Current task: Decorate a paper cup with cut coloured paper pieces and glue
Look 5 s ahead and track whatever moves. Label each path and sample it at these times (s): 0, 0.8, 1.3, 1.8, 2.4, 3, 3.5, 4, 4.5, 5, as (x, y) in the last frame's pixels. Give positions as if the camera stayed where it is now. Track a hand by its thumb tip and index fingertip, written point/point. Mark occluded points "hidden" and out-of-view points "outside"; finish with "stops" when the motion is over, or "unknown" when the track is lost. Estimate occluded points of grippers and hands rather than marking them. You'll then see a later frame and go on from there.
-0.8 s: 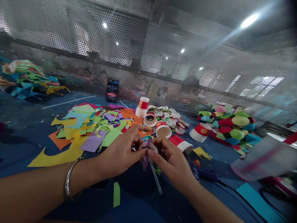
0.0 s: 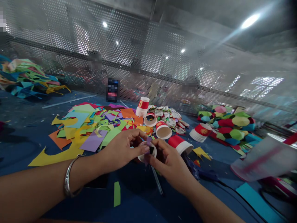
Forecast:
cut-down paper cup with purple decoration: (147, 151) (148, 147) (138, 161) (135, 160) stops
light green paper sheet: (111, 136) (111, 136) (111, 136) (111, 136) (111, 136) (114, 138) (104, 131) (79, 124) stops
lilac paper sheet: (93, 141) (93, 141) (93, 141) (93, 141) (93, 141) (93, 141) (82, 134) (62, 133) stops
left hand: (151, 149)/(149, 143) (142, 145)/(146, 143) (139, 159)/(140, 152) (127, 129)/(132, 127) (116, 122)/(118, 121) (116, 136)/(114, 129) (109, 116)/(112, 113) (97, 116)/(100, 111) (103, 108)/(101, 106) unknown
right hand: (147, 156)/(148, 152) (149, 155)/(151, 145) (150, 150)/(151, 148) (150, 150)/(150, 150) (150, 152)/(150, 151) (150, 152)/(149, 153) (149, 153)/(149, 154) (150, 154)/(149, 155) (148, 157)/(147, 157) (148, 157)/(147, 159)

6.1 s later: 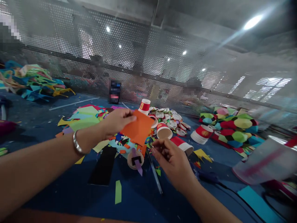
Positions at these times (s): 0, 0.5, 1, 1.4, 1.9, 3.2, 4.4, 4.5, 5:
cut-down paper cup with purple decoration: (135, 160) hidden hidden hidden hidden (140, 159) (138, 165) (138, 164) (145, 169)
orange paper square: (138, 127) (139, 161) (141, 160) (138, 162) (142, 157) (136, 162) (140, 171) (139, 171) (144, 176)
ballpoint pen: (155, 174) (155, 174) (155, 174) (155, 174) (155, 174) (155, 174) (155, 174) (157, 184) (158, 161)
left hand: (137, 117)/(137, 120) (140, 148)/(143, 138) (127, 186)/(137, 177) (127, 169)/(137, 169) (135, 166)/(135, 169) (140, 151)/(141, 153) (133, 169)/(138, 174) (134, 169)/(136, 174) (137, 174)/(143, 179)
right hand: (154, 149)/(153, 147) (153, 151)/(152, 151) (152, 154)/(151, 156) (154, 167)/(148, 164) (152, 167)/(146, 165) (149, 157)/(147, 155) (155, 167)/(148, 164) (155, 168)/(150, 166) (158, 163)/(154, 160)

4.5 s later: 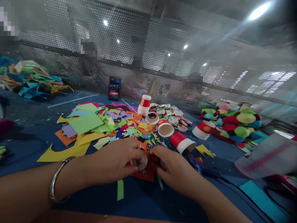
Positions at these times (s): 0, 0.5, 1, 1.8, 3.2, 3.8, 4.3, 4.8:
cut-down paper cup with purple decoration: (140, 161) (147, 166) (147, 164) (148, 164) (148, 165) (148, 168) stops
orange paper square: (142, 168) (147, 174) stops
ballpoint pen: (160, 181) (160, 158) hidden hidden (163, 167) stops
left hand: (136, 166)/(138, 171) (139, 170)/(145, 176) (137, 168)/(144, 172) (139, 171)/(143, 174) (135, 169)/(144, 175) (137, 172)/(140, 177) (139, 171)/(143, 176) (137, 172)/(141, 177)
right hand: (157, 165)/(152, 163) (160, 159)/(155, 157) (158, 158)/(156, 159) (158, 155)/(153, 156) (173, 174)/(165, 174) (168, 176)/(162, 176) (166, 177)/(160, 178) (175, 172)/(168, 171)

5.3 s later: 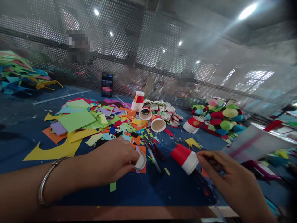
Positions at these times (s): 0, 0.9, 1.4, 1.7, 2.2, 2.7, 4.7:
blue hot glue gun: (206, 187) (208, 186) (200, 179) (187, 165) (186, 141) (183, 135) (175, 153)
red and white paper cup: (185, 159) (186, 158) (184, 151) (176, 142) (171, 133) (162, 131) (182, 133)
right hand: (200, 157)/(199, 156) (216, 185)/(207, 172) (212, 185)/(197, 168) (200, 173)/(187, 157) (185, 144)/(181, 140) (183, 140)/(180, 136) (170, 161)/(172, 165)

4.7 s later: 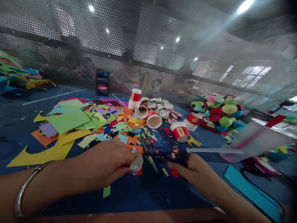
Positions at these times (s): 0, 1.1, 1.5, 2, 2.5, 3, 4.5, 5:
orange paper square: (136, 170) (136, 170) (136, 170) (136, 170) (136, 170) (136, 170) (123, 158) (126, 158)
blue hot glue gun: (173, 153) (169, 152) (173, 159) (177, 166) (177, 171) (178, 174) (179, 140) (178, 141)
left hand: (131, 167)/(135, 168) (132, 165)/(138, 167) (131, 166)/(140, 164) (132, 167)/(136, 170) (130, 168)/(138, 167) (130, 167)/(136, 168) (114, 148)/(114, 141) (121, 138)/(119, 137)
right hand: (168, 161)/(170, 166) (167, 161)/(174, 170) (171, 167)/(178, 176) (174, 173)/(175, 178) (173, 180)/(169, 182) (175, 183)/(173, 189) (169, 147)/(169, 152) (168, 147)/(168, 153)

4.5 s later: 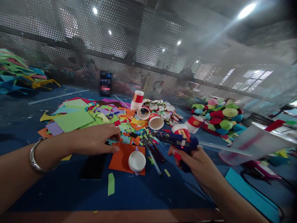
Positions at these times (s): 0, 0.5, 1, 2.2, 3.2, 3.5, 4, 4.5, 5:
cut-down paper cup with purple decoration: (137, 161) (139, 162) (135, 157) (127, 167) (136, 169) stops
orange paper square: (126, 158) (129, 158) (126, 151) (134, 163) (144, 175) stops
blue hot glue gun: (181, 142) (180, 143) (180, 143) (182, 155) (182, 172) (181, 173) (180, 178) (181, 179) (181, 176)
left hand: (119, 148)/(117, 141) (125, 139)/(123, 137) (122, 144)/(128, 127) (130, 147)/(135, 129) (138, 178)/(142, 171) (137, 177)/(137, 175) stops
right hand: (171, 148)/(171, 153) (171, 149)/(170, 154) (170, 150)/(169, 155) (173, 161)/(171, 166) (175, 180)/(173, 184) (174, 181)/(173, 186) (176, 186)/(170, 185) (176, 187)/(170, 185) (175, 183)/(175, 191)

